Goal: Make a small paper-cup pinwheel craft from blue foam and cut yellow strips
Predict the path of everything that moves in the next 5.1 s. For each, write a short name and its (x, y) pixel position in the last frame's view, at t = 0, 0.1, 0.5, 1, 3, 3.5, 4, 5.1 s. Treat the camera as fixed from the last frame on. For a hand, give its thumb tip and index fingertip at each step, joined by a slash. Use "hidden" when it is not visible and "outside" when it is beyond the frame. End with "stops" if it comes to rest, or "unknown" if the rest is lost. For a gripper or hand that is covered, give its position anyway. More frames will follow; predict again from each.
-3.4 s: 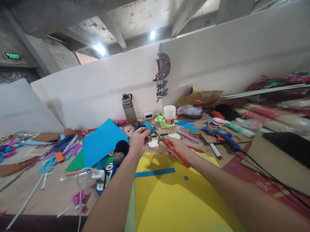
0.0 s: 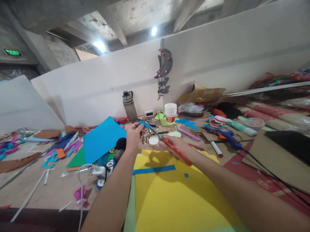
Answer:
small blue foam piece: (142, 123) (142, 123) (142, 123) (142, 123) (150, 128) stops
left hand: (145, 124)/(143, 125) (145, 124)/(143, 125) (146, 124)/(143, 125) (145, 124)/(143, 125) (153, 127)/(150, 127) (155, 127)/(151, 129) (154, 127)/(151, 128) (151, 128)/(147, 130)

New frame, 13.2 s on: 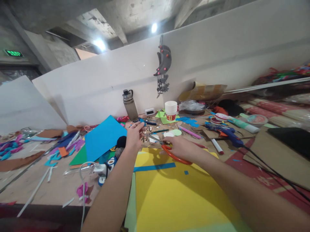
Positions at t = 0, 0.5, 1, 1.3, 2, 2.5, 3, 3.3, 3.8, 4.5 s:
red-handled scissors: (169, 150) (166, 154) (171, 132) (176, 128) (174, 131) (169, 139) stops
small blue foam piece: (142, 121) (145, 122) (147, 124) (161, 130) (157, 127) (154, 125) (154, 125) (153, 125) (152, 124) (153, 126)
left hand: (145, 122)/(141, 123) (147, 123)/(144, 124) (148, 124)/(143, 122) (164, 131)/(159, 131) (159, 128)/(156, 128) (155, 125)/(152, 127) stops
right hand: (162, 151)/(161, 144) (166, 155)/(160, 148) (163, 130)/(165, 127) (166, 130)/(171, 122) (164, 132)/(165, 125) (160, 138)/(160, 138) stops

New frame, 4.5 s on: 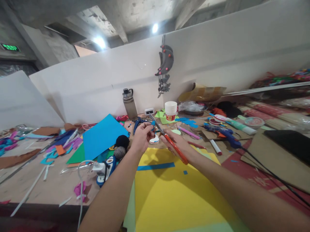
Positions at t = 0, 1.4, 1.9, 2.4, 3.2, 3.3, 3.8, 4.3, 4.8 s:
small blue foam piece: (153, 126) (150, 127) (149, 125) (148, 126) stops
left hand: (155, 125)/(151, 125) (150, 125)/(147, 127) (149, 126)/(146, 127) (148, 126)/(145, 127) stops

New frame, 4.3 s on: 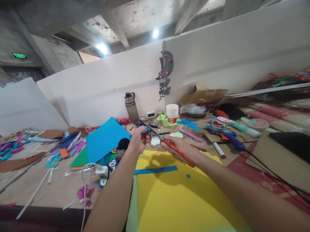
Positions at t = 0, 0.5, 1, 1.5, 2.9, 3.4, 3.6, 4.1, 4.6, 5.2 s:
red-handled scissors: (170, 144) (170, 144) (170, 145) (170, 142) (171, 143) (170, 143) (170, 144) (166, 161) (165, 170) (165, 170)
small blue foam piece: (148, 130) (148, 130) (148, 129) (151, 125) (152, 128) (150, 129) (149, 128) (135, 122) (146, 127) (144, 126)
left hand: (148, 129)/(147, 130) (148, 129)/(147, 129) (149, 129)/(147, 130) (153, 127)/(151, 128) (153, 128)/(150, 129) (151, 130)/(147, 131) (150, 130)/(147, 131) (139, 123)/(136, 124) (151, 128)/(147, 129) (149, 128)/(145, 130)

